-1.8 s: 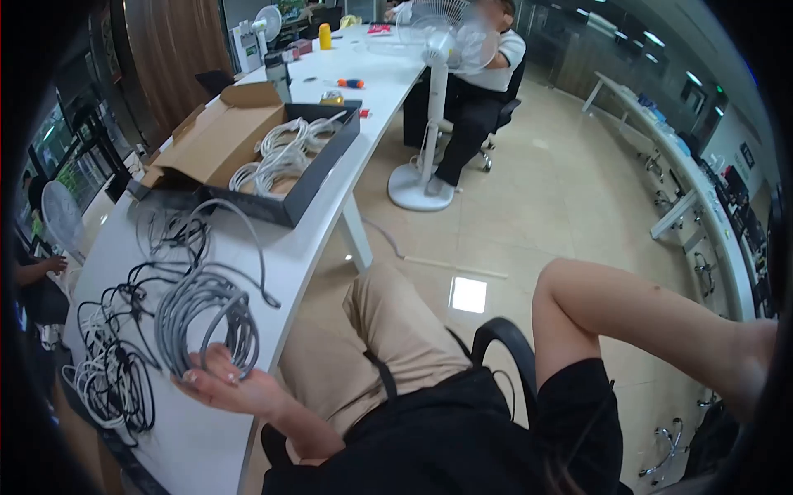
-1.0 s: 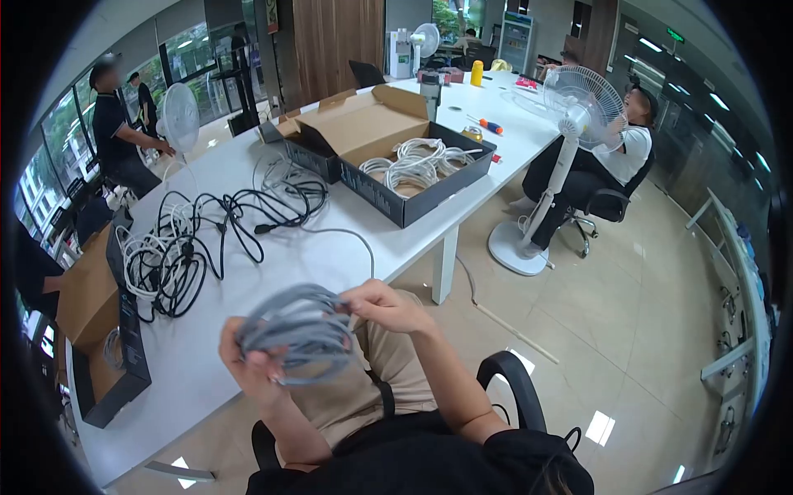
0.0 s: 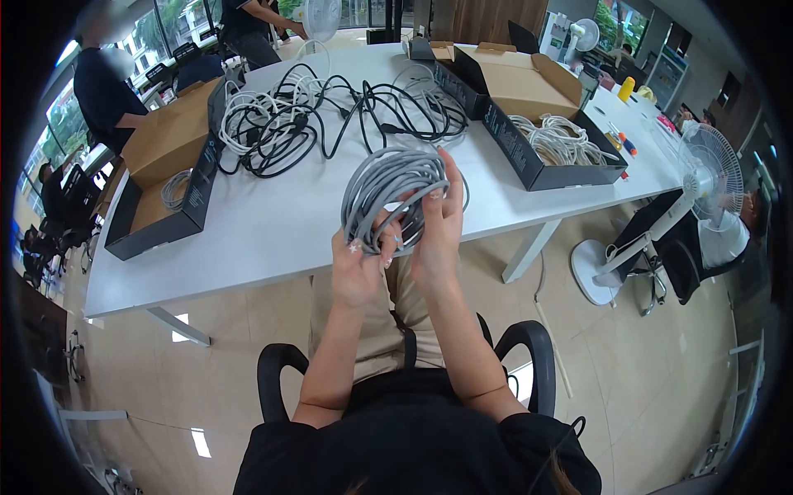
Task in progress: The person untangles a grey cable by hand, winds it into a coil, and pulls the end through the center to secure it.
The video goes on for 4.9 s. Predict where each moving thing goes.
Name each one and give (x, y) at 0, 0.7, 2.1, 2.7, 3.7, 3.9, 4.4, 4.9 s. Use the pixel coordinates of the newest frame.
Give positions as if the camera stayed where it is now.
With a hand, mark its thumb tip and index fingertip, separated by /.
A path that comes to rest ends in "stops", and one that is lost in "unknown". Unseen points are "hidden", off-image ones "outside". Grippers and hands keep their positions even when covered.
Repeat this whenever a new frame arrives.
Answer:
grey coiled cable: (394, 196) (367, 273) (343, 246) (375, 205) (466, 192) (444, 191) (411, 346) (219, 284)
left hand: (350, 243)/(385, 218) (346, 269)/(346, 246) (356, 247)/(321, 218) (370, 185)/(352, 158) (492, 183)/(512, 154) (479, 191)/(497, 163) (438, 359)/(472, 329) (230, 278)/(224, 179)
right hand: (432, 182)/(438, 161) (402, 232)/(399, 242) (407, 277)/(413, 291) (456, 243)/(458, 258) (480, 262)/(493, 280) (522, 211)/(512, 223) (512, 167)/(515, 207) (464, 232)/(440, 240)

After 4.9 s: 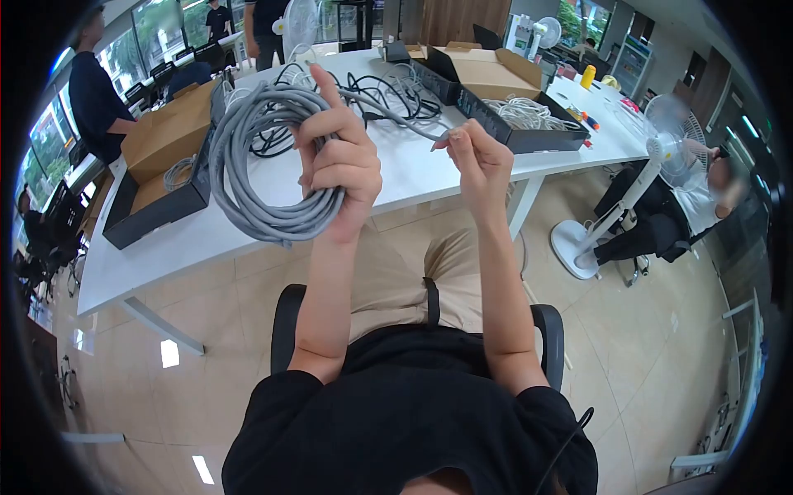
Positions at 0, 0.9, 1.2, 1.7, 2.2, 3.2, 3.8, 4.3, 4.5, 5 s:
grey coiled cable: (275, 163) (295, 304) (279, 270) (268, 277) (270, 249) (436, 169) (392, 227) (384, 211) (376, 205) (383, 195)
left hand: (305, 132)/(316, 65) (317, 287)/(336, 266) (295, 251)/(299, 225) (237, 264)/(225, 232) (232, 264)/(215, 251) (404, 454)/outside (421, 221)/(395, 214) (383, 187)/(382, 182) (366, 176)/(366, 170) (335, 204)/(351, 189)
right hand: (462, 125)/(444, 141) (431, 233)/(443, 239) (390, 273)/(399, 281) (326, 158)/(307, 149) (307, 220)/(290, 188) (471, 144)/(459, 149) (383, 224)/(406, 179) (426, 180)/(425, 172) (431, 172)/(428, 168) (421, 159)/(405, 157)

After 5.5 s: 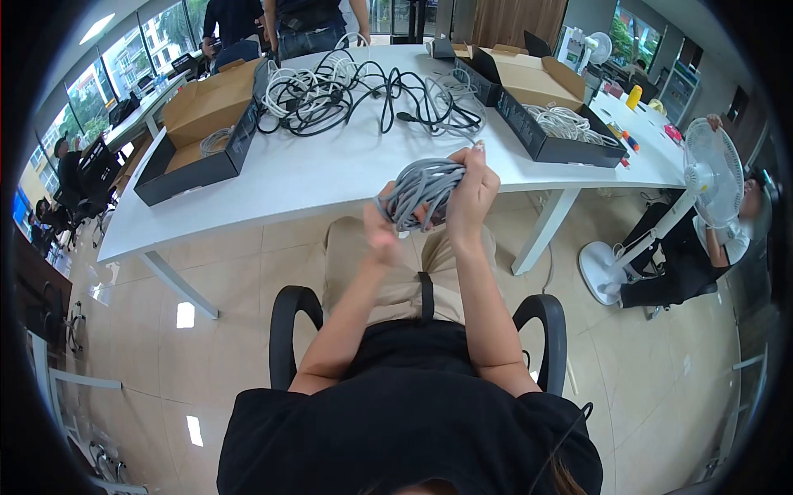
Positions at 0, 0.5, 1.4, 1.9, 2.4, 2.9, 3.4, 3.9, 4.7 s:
grey coiled cable: (424, 192) (386, 223) (262, 382) (234, 349) (258, 294) (210, 259) (118, 411) (242, 322) (352, 254)
black power cable: (419, 101) (419, 101) (435, 104) (435, 115) (465, 136) (449, 134) (422, 100) (419, 100) (411, 101)
left hand: (380, 242)/(418, 192) (394, 222)/(386, 217) (211, 413)/(227, 363) (176, 388)/(195, 348) (194, 306)/(227, 292) (163, 291)/(186, 271) (124, 451)/(118, 427) (180, 351)/(203, 319) (309, 276)/(329, 252)
right hand: (475, 150)/(448, 171) (390, 168)/(386, 187) (454, 95)/(453, 89) (446, 98)/(447, 100) (426, 91)/(431, 83) (459, 189)/(457, 180) (475, 108)/(481, 108) (466, 117)/(471, 110) (376, 238)/(375, 214)

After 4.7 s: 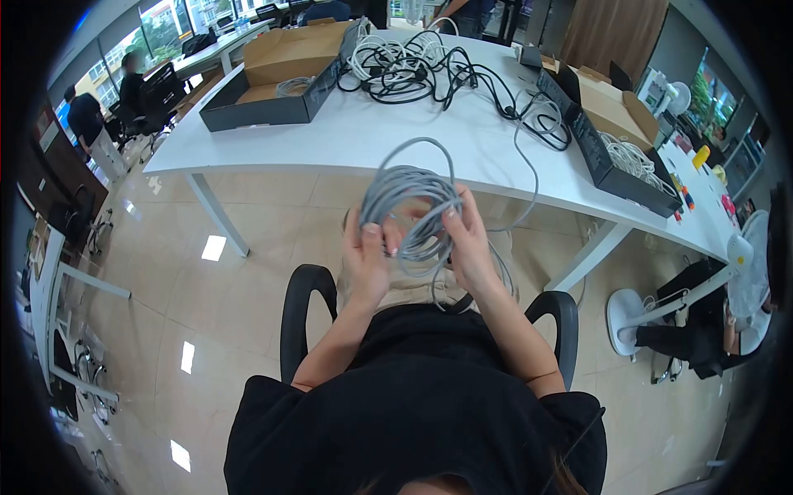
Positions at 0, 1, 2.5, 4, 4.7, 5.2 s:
grey coiled cable: (411, 217) (466, 217) (690, 297) (694, 329) (689, 325) (602, 225)
left hand: (365, 224)/(390, 209) (434, 209)/(446, 222) (526, 235)/(532, 252) (573, 277)/(592, 232) (572, 301)/(586, 306) (533, 170)/(561, 189)
right hand: (438, 208)/(442, 187) (463, 203)/(511, 180) (704, 284)/(692, 261) (701, 362)/(696, 352) (706, 316)/(697, 287) (628, 228)/(655, 219)

